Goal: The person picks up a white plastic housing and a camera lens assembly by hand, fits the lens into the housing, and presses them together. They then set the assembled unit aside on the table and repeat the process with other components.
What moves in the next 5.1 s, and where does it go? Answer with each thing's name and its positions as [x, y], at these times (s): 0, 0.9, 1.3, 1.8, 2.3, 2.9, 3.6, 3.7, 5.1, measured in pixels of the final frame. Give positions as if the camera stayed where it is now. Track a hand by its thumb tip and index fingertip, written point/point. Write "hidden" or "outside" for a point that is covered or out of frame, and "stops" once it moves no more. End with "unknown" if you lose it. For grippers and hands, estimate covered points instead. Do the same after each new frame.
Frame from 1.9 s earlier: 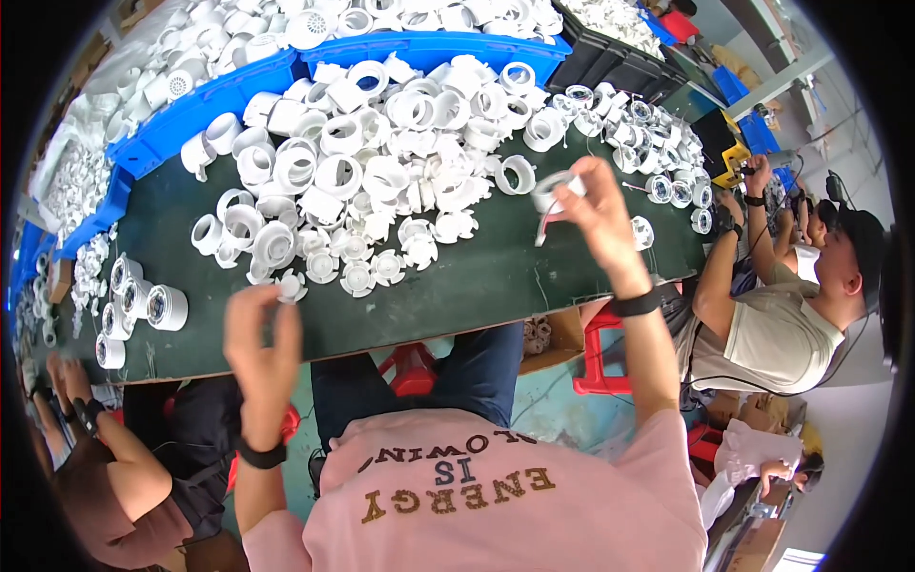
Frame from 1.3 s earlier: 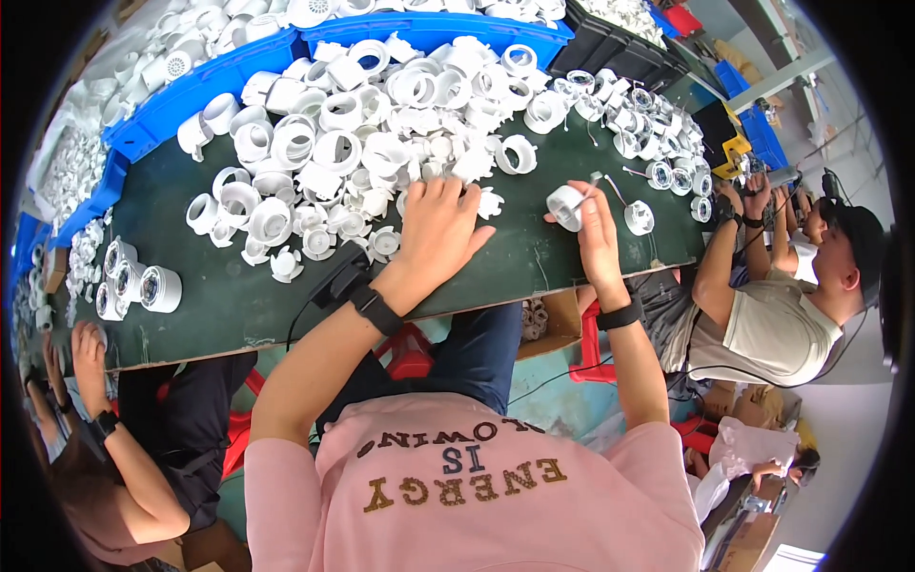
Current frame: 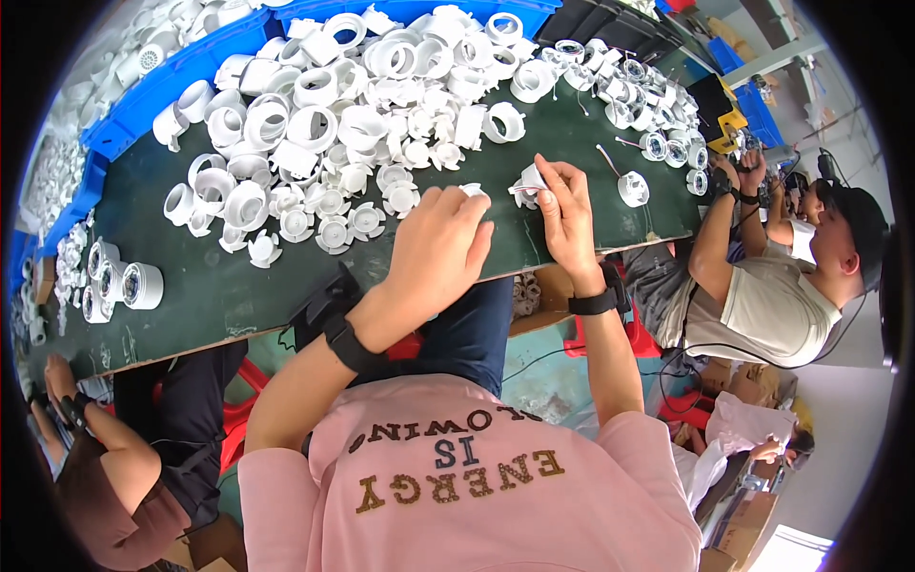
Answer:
wired lens assembly: [536, 182] [432, 234] [398, 228] [385, 241] [386, 262] [391, 294] [403, 318] [399, 313] [472, 238]
white pronged cap: [525, 194] [439, 261] [419, 242] [409, 242] hidden hidden hidden hidden hidden
white ring housing: [503, 123] [503, 123] [530, 135] [437, 249] [422, 264] [430, 295] [438, 321] [428, 315] [449, 233]
left hand: [483, 227]/[483, 208] [442, 230]/[437, 208] [370, 205]/[410, 194] [368, 200]/[394, 217] [373, 226]/[402, 235] [380, 265]/[408, 257] [392, 290]/[424, 288] [387, 288]/[419, 284] [168, 157]/[154, 108]
right hand: [541, 191]/[539, 161] [492, 216]/[479, 172] [510, 153]/[535, 118] [432, 290]/[432, 218] [424, 304]/[419, 232] [432, 318]/[428, 264] [440, 342]/[439, 288] [433, 335]/[431, 281] [457, 258]/[475, 210]

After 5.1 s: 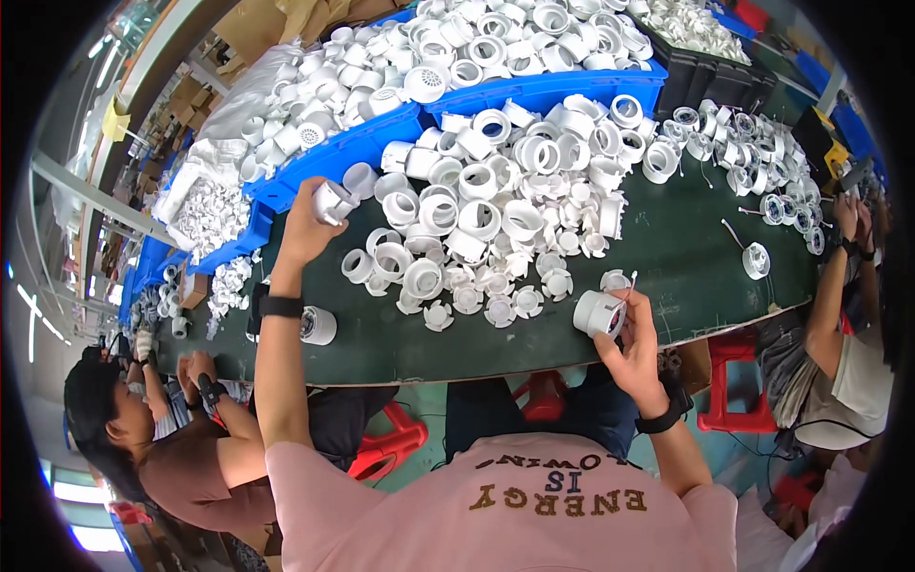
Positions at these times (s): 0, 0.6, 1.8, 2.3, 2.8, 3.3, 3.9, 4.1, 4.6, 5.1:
wired lens assembly: [612, 317] [546, 363] hidden hidden hidden hidden hidden hidden hidden hidden
white outer housing with bracket: [333, 203] [515, 360] [326, 330] stops
wired lens assembly: [756, 260] [756, 260] [706, 267] [640, 270] [682, 263] [671, 270] [541, 333] [534, 346] [565, 327] [574, 341]
white pronged cap: [616, 282] [616, 282] [616, 282] [647, 278] [672, 275] [673, 282] [587, 338] [547, 360] [580, 331] hidden
white ring housing: [661, 162] [661, 162] [661, 162] [661, 162] [661, 162] [661, 162] [661, 162] [665, 162] [607, 331] [596, 344]
left hand: [342, 223]/[324, 180] [490, 355]/[507, 314] [311, 320]/[320, 323] [342, 346]/[329, 329] [458, 374]/[460, 349] [502, 374]/[502, 348] [572, 351]/[558, 302] [544, 329]/[555, 314] [555, 296]/[574, 305] [560, 304]/[584, 323]
right hand: [599, 335]/[615, 293] [539, 401]/[545, 322] [701, 264]/[698, 235] [630, 285]/[655, 277] [694, 266]/[691, 235] [679, 278]/[681, 244] [649, 246]/[631, 219] [688, 172]/[673, 160] [610, 349]/[612, 304] [588, 380]/[594, 329]

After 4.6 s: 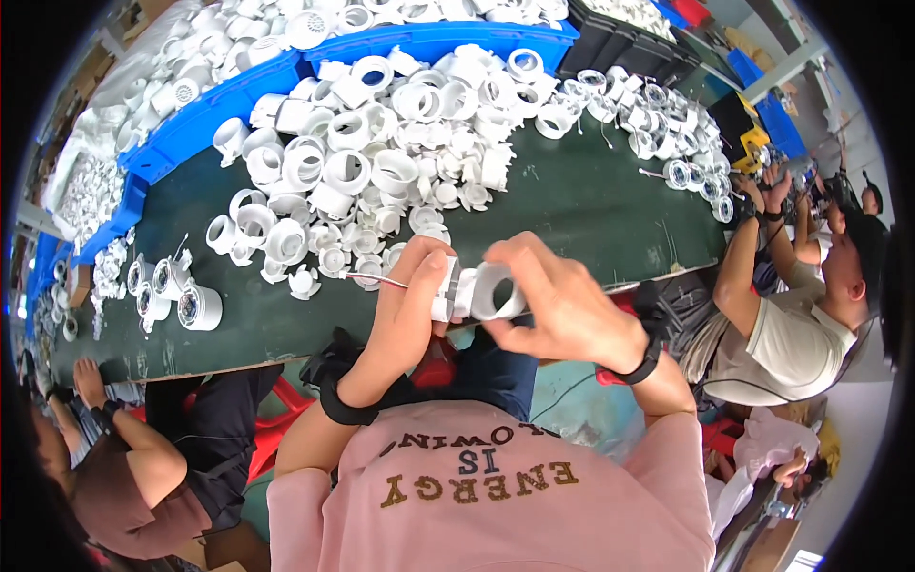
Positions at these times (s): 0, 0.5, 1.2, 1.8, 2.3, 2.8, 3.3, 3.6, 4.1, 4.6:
wired lens assembly: [445, 289] [464, 307] [468, 333] [406, 274] [529, 329] [501, 310] [441, 254] [462, 278] [451, 342] hidden
white ring housing: [496, 292] [484, 307] [490, 333] [426, 262] [508, 294] [475, 291] [400, 244] hidden hidden hidden
white outer housing with bracket: hidden hidden hidden hidden [229, 135] [241, 130] [344, 166] [415, 271] [415, 332] [372, 294]
left hand: [434, 253]/[457, 263] [439, 262]/[469, 283] [443, 294]/[473, 292] [406, 252]/[419, 242] [251, 137]/[237, 139] [235, 140]/[223, 134] [328, 176]/[336, 119] [383, 258]/[409, 222] [384, 324]/[413, 284] [364, 295]/[347, 260]
right hand: [500, 312]/[501, 261] [477, 347]/[481, 290] [469, 373]/[477, 296] [444, 309]/[453, 237] [490, 327]/[504, 270] [482, 327]/[490, 268] [425, 288]/[440, 210] [445, 309]/[456, 225] [437, 382]/[444, 288] [466, 294]/[464, 233]

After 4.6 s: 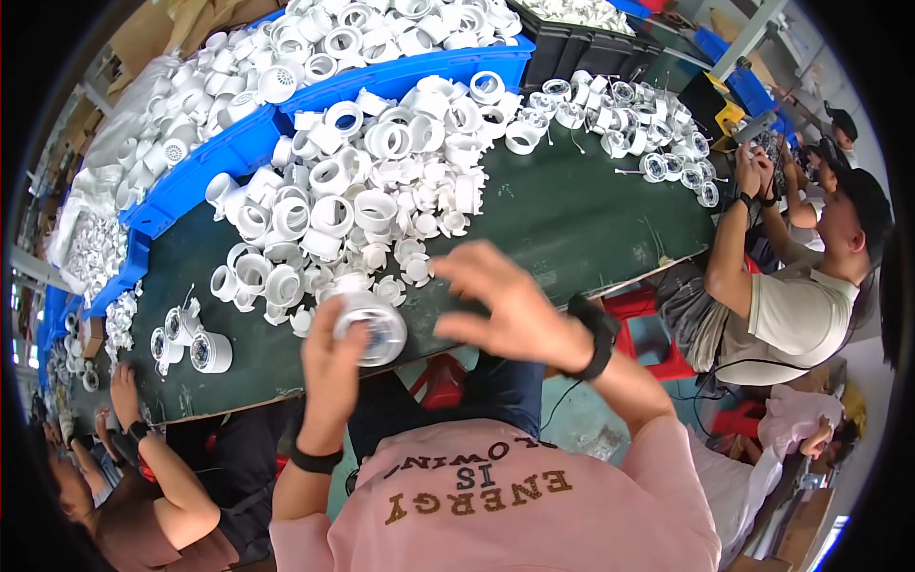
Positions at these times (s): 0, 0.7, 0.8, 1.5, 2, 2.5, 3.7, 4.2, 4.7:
white outer housing with bracket: [366, 326] [232, 359] [228, 349] stops
wired lens assembly: hidden [545, 161] [555, 178] [544, 160] [483, 191] [684, 217] [540, 217] [537, 222] [506, 273]
white ring housing: [522, 137] [522, 137] [522, 137] [530, 190] [565, 194] stops
left hand: [357, 328]/[340, 297] [213, 354]/[218, 347] [208, 346]/[209, 341] [440, 273]/[432, 254] [477, 242]/[463, 244] [506, 273]/[507, 252] [498, 261]/[502, 232] [503, 303]/[507, 267] [511, 318]/[486, 259]
right hand: [452, 316]/[440, 259] [546, 174]/[532, 147] [555, 188]/[545, 161] [531, 189]/[549, 188] [489, 197]/[477, 171] [680, 217]/[688, 204] [548, 225]/[544, 200] [543, 234]/[540, 207] [506, 293]/[528, 220]

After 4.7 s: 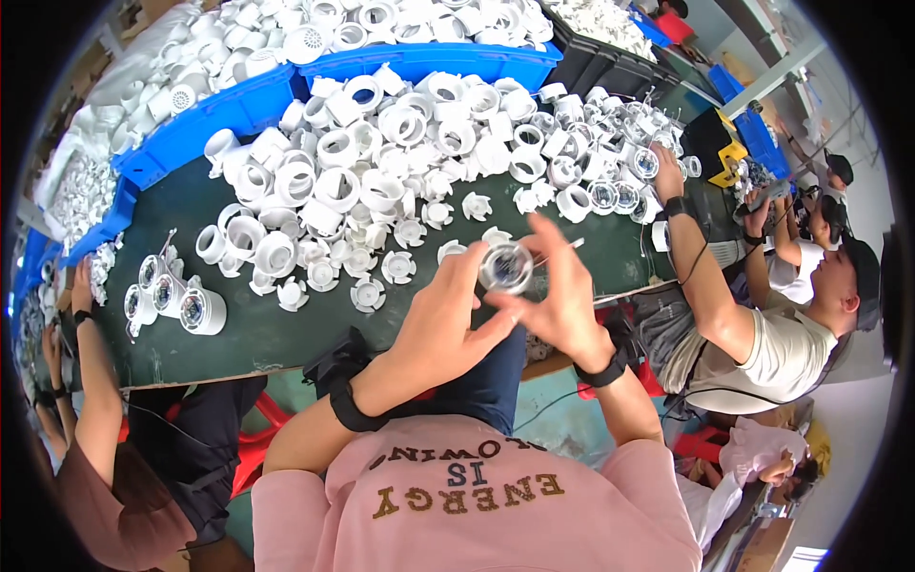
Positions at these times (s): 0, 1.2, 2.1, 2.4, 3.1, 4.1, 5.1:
wired lens assembly: [505, 267] [423, 283] [423, 325] [408, 276] [552, 285] [491, 307] [436, 317]
white ring housing: [528, 166] [461, 284] [456, 324] [431, 273] [541, 273] [483, 300] [431, 302]
white outer housing with bracket: hidden hidden hidden hidden hidden [210, 155] [413, 233]
left hand: [507, 313]/[489, 251] [423, 252]/[435, 261] [409, 294]/[436, 290] [396, 247]/[418, 253] [529, 196]/[529, 175] [260, 178]/[259, 132] [415, 239]/[404, 185]
right hand: [501, 288]/[535, 218] [448, 324]/[461, 247] [440, 374]/[448, 290] [430, 313]/[430, 244] [528, 298]/[551, 254] [475, 324]/[489, 271] [422, 356]/[446, 271]

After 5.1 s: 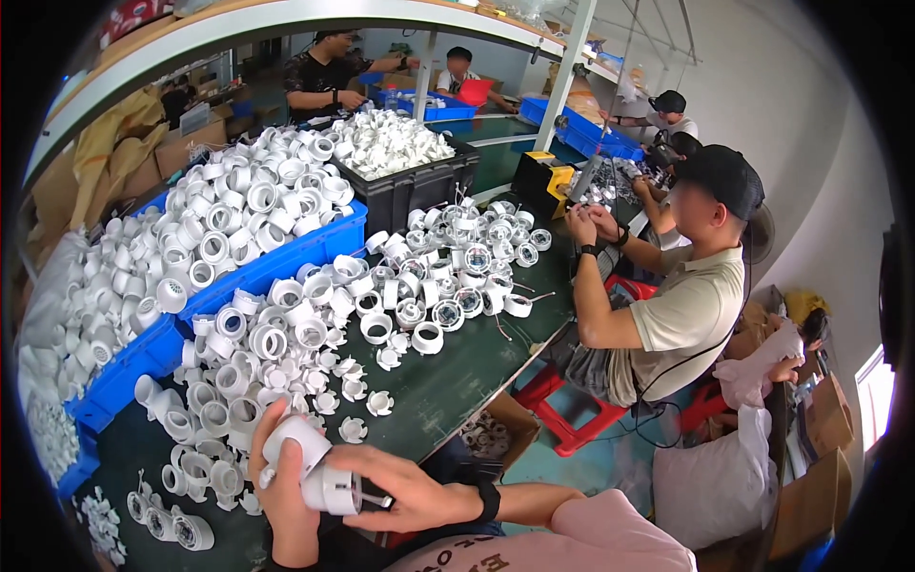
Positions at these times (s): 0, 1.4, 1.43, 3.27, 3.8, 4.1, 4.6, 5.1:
wired lens assembly: [345, 490] [361, 475] [363, 474] hidden hidden hidden hidden hidden
white outer housing with bracket: [293, 448] [343, 475] [343, 475] [188, 525] stops
wired lens assembly: hidden hidden hidden [447, 314] [453, 309] [408, 362] [382, 391] [375, 398]
left hand: [303, 446]/[282, 405] [319, 463]/[318, 437] [323, 470]/[314, 442] [169, 519]/[169, 519] [343, 484]/[326, 462] [374, 441]/[355, 417] [384, 445]/[360, 422] [382, 447]/[360, 420]
right hand: [354, 518]/[332, 459] [370, 499]/[348, 434] [369, 502]/[348, 440] [448, 359]/[443, 346] [458, 321]/[447, 292] [415, 367]/[401, 339] [393, 396]/[375, 369] [387, 404]/[363, 381]

